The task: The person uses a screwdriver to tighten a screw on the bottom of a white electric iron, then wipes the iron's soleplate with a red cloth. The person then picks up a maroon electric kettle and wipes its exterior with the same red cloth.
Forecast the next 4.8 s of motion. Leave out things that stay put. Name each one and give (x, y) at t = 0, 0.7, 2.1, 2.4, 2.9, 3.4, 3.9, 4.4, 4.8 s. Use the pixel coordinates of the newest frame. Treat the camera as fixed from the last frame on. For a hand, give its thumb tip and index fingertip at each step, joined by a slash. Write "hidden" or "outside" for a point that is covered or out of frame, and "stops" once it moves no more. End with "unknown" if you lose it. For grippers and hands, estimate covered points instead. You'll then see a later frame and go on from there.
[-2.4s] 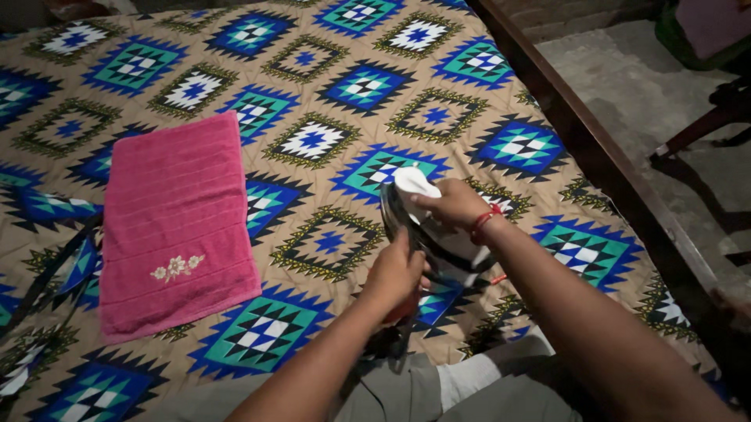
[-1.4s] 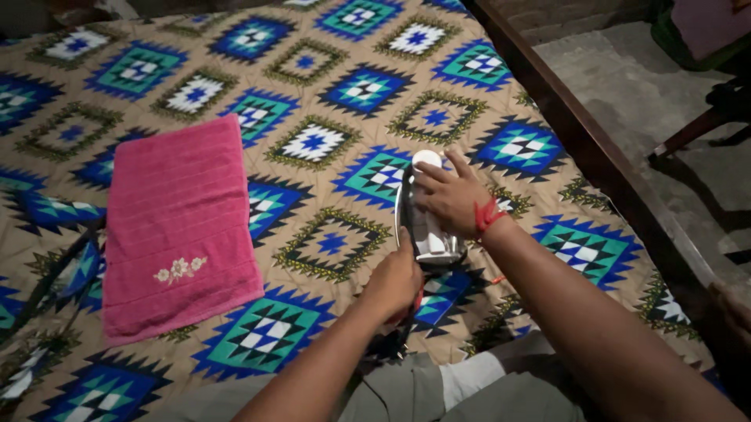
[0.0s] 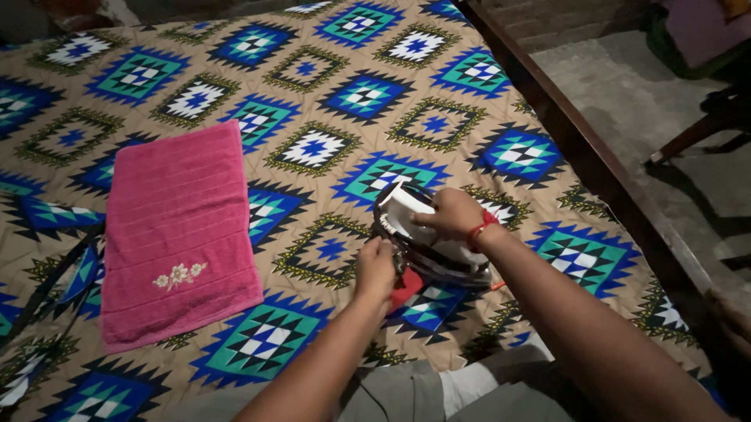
left hand: (390, 239)/(399, 245) (397, 247)/(390, 233) (406, 247)/(388, 232) (410, 248)/(397, 236) (409, 250)/(403, 242) (405, 252)/(399, 247) (403, 251)/(391, 247) (403, 249)/(389, 244) (404, 247)/(402, 243)
right hand: (414, 220)/(439, 225) (427, 237)/(419, 230) (423, 246)/(425, 241) (422, 253)/(425, 251) (425, 256)/(423, 250) stops

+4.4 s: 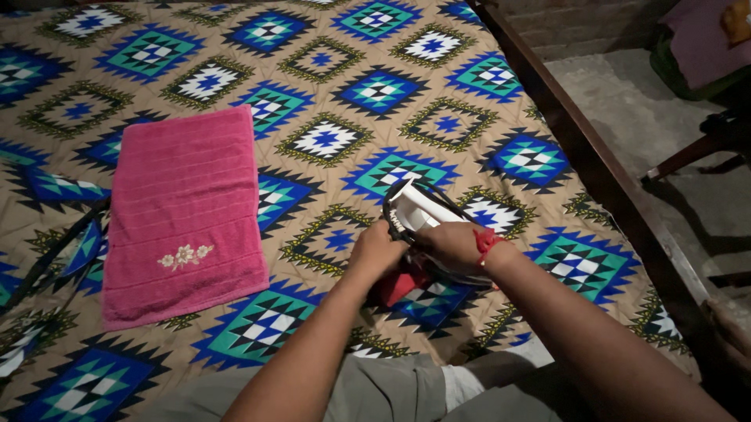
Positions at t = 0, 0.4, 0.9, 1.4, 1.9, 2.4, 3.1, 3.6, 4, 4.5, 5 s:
white electric iron: (429, 226) (431, 224) (435, 230) (433, 230) (414, 223) (415, 224) (346, 174) (219, 85) (197, 86) (169, 75) (169, 75)
small red cloth: (399, 286) (399, 286) (399, 286) (399, 286) (399, 286) (399, 286) (399, 286) (399, 286) (399, 286) (399, 286) (403, 271)
left hand: (406, 242)/(391, 237) (406, 241)/(405, 236) (409, 232)/(396, 233) (406, 233)/(397, 238) (430, 230)/(406, 225) (407, 213)/(411, 221) (320, 150)/(324, 155) (201, 70)/(205, 82) (192, 85)/(192, 88) (232, 103)/(225, 82) (392, 301)/(392, 250)
right hand: (424, 249)/(422, 249) (424, 250)/(423, 248) (431, 226)/(447, 211) (439, 238)/(444, 219) (431, 238)/(437, 227) (420, 261)/(417, 237) (431, 264)/(436, 237) (442, 283)/(442, 257) unknown

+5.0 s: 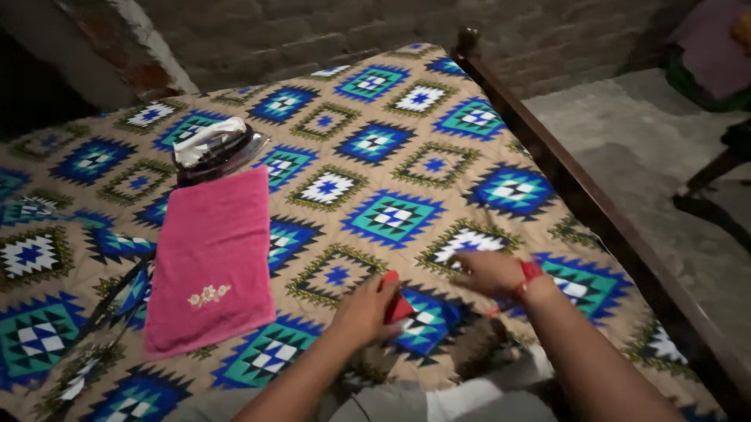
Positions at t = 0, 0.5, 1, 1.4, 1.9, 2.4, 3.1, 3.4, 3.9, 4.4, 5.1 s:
small red cloth: (395, 301) (378, 309) (421, 321) (404, 326) (389, 352) (377, 344) (388, 325) (382, 328) (383, 327) (380, 325) (396, 318)
left hand: (396, 331)/(395, 285) (379, 312)/(382, 298) (403, 304)/(419, 284) (381, 308)/(382, 296) (365, 332)/(370, 313) (363, 326)/(364, 310) (367, 327)/(364, 312) (370, 331)/(361, 318) (364, 323)/(367, 317) (360, 325)/(365, 315) (368, 319)/(372, 309)
right hand: (453, 282)/(449, 265) (452, 264)/(449, 249) (425, 299)/(411, 276) (416, 294)/(413, 283) (408, 324)/(408, 312) (405, 330)/(406, 323) (402, 293)/(401, 266) (388, 338)/(370, 292) (406, 313)/(397, 299) (400, 308)/(406, 301) (413, 313)/(415, 297)

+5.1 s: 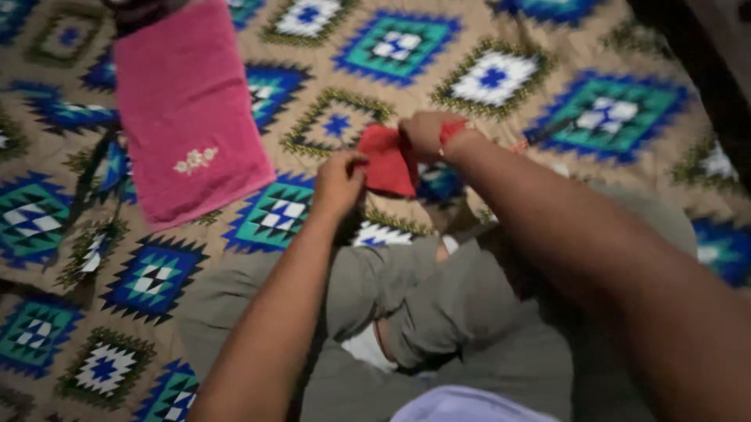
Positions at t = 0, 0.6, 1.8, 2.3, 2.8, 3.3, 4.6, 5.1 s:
small red cloth: (387, 161) (409, 171) (415, 170) (427, 167) (422, 164) (428, 162) (369, 160) (318, 157)
maroon kettle-like appliance with cord: hidden hidden outside outside outside outside (745, 100) (472, 105)
left hand: (358, 169)/(362, 158) (364, 181)/(365, 170) (366, 185)/(366, 171) (371, 177)/(372, 160) (367, 174)/(369, 160) (371, 171)/(374, 157) (349, 175)/(349, 160) (308, 164)/(309, 151)
right hand: (406, 156)/(408, 139) (424, 148)/(432, 113) outside outside outside outside (653, 64)/(678, 41) (500, 52)/(520, 36)

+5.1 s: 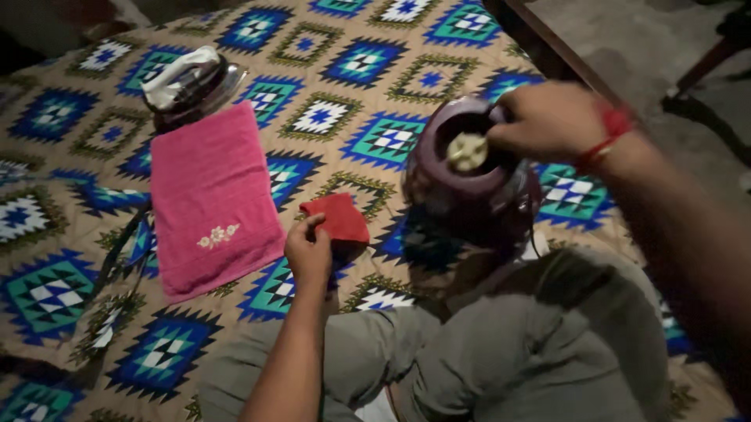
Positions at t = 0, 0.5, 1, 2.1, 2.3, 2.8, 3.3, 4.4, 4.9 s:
small red cloth: (337, 219) (318, 213) (321, 219) (344, 242) stops
maroon kettle-like appliance with cord: (472, 176) (406, 191) (401, 192) (420, 195) (412, 187) (392, 171) (407, 172) stops
left hand: (319, 228)/(320, 215) (309, 224)/(307, 209) (325, 238)/(322, 221) (421, 194)/(371, 120) (411, 175)/(363, 98) (374, 177)/(341, 92) (337, 168)/(302, 108) (478, 248)/(484, 248) (309, 39)/(300, 41)
right hand: (495, 135)/(509, 123) (412, 146)/(428, 143) (482, 183)/(485, 173) (475, 179)/(479, 184) (473, 176)/(476, 182) (485, 172)/(491, 180) (463, 114)/(452, 113) (590, 65)/(579, 70) (571, 64)/(561, 69)

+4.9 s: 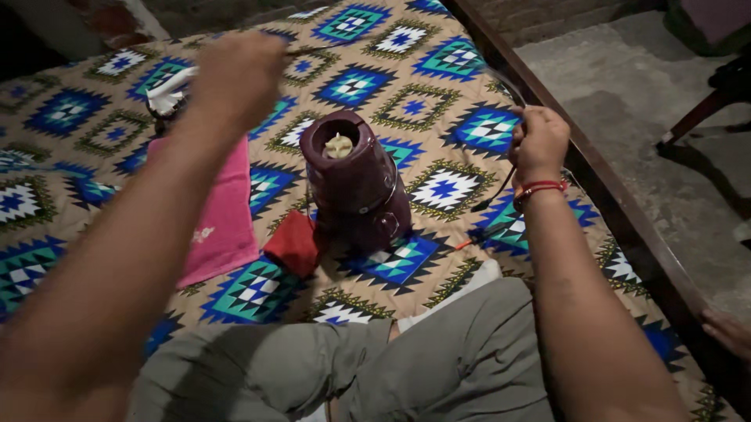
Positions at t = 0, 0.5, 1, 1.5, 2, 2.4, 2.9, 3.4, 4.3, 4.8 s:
maroon kettle-like appliance with cord: (356, 182) (356, 182) (356, 182) (356, 182) (356, 182) (356, 182) (356, 182) (339, 198) (308, 206) (347, 191)
left hand: (279, 61)/(272, 63) (257, 257)/(260, 254) (191, 196)/(185, 218) (423, 94)/(412, 80) unknown
right hand: (528, 107)/(519, 110) (572, 115)/(559, 114) (593, 135)/(582, 132) (575, 123)/(571, 121) (553, 114)/(549, 115) (511, 121)/(511, 122) (470, 155)/(478, 126) (467, 163)/(479, 130) (397, 219)/(396, 215) (320, 301)/(313, 286)

